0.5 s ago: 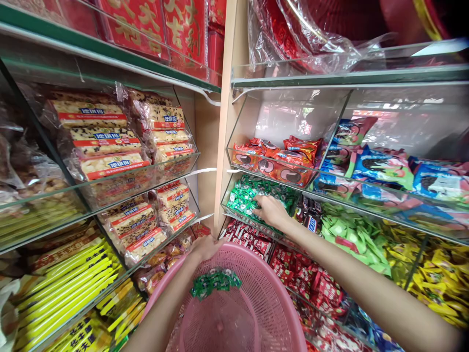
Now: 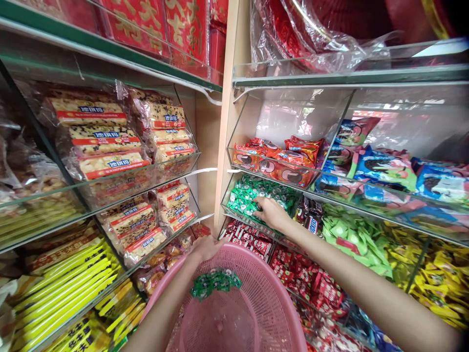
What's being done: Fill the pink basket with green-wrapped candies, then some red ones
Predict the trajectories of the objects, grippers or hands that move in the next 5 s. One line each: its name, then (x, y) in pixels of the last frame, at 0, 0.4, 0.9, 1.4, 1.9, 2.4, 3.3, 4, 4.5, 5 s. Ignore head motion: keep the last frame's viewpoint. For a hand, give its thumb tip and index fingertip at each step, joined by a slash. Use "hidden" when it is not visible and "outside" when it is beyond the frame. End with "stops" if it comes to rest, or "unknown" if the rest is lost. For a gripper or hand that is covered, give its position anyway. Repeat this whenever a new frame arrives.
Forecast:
small handful of green-wrapped candies: (257, 205) (260, 201) (259, 206) (225, 269) (221, 274) (225, 275) hidden hidden hidden hidden
right hand: (255, 213)/(253, 203) (250, 204)/(253, 197) (250, 206)/(253, 199) (230, 269)/(224, 267) (229, 276)/(221, 270) (227, 281)/(224, 269) (226, 255)/(226, 247) (272, 215)/(266, 218) (274, 208)/(270, 212) (272, 226)/(272, 217)

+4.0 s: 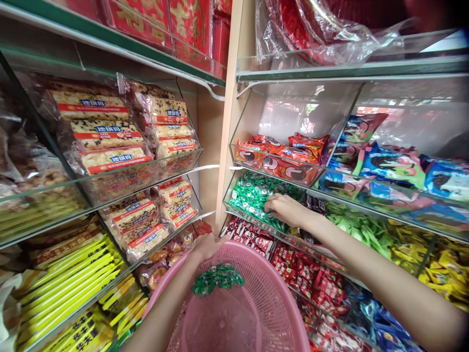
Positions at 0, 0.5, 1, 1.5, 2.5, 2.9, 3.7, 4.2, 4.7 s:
right hand: (275, 212)/(268, 215) (276, 205)/(272, 209) (274, 224)/(274, 214) (277, 228)/(271, 215) (277, 222)/(266, 216) (280, 221)/(267, 215) (277, 219)/(266, 211) (261, 195)/(254, 193) (252, 205)/(251, 200)

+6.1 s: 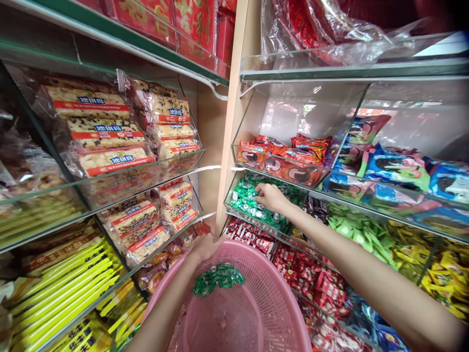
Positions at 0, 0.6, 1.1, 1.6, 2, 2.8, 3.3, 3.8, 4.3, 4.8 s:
pink plastic basket: (225, 308) (224, 308) (224, 308) (224, 307) (224, 305) (225, 304) (225, 306) (224, 308) (224, 313) (228, 319)
small handful of green-wrapped candies: hidden hidden hidden hidden hidden (260, 208) (260, 208) (259, 210) (263, 206) (220, 270)
right hand: (256, 199)/(255, 193) (254, 207)/(251, 202) (252, 201)/(255, 197) (259, 197)/(259, 190) (258, 205)/(253, 200) (259, 217)/(254, 208) (260, 214)/(257, 210) (261, 215)/(257, 212) (261, 212)/(259, 209) (222, 276)/(219, 272)

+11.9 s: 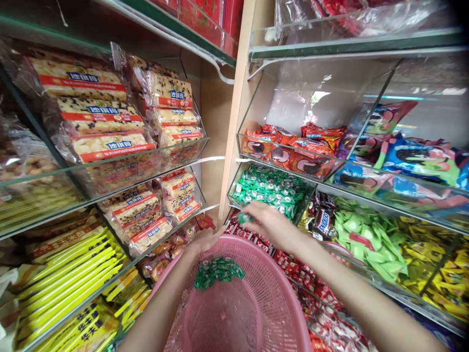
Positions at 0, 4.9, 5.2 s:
right hand: (245, 224)/(242, 220) (189, 304)/(189, 278) (192, 298)/(191, 274)

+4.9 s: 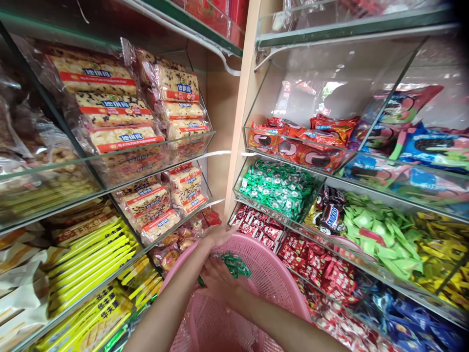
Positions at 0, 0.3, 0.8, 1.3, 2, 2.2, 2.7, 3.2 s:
pink plastic basket: hidden (234, 300) (236, 300) (235, 301) (234, 293) (235, 292) (235, 287) (235, 285)
right hand: (196, 291)/(196, 268) (199, 286)/(198, 264) (217, 290)/(214, 292) (216, 289)/(209, 285) (224, 275)/(220, 276) (243, 226)/(236, 230) (265, 187)/(249, 179) (255, 186)/(248, 181)

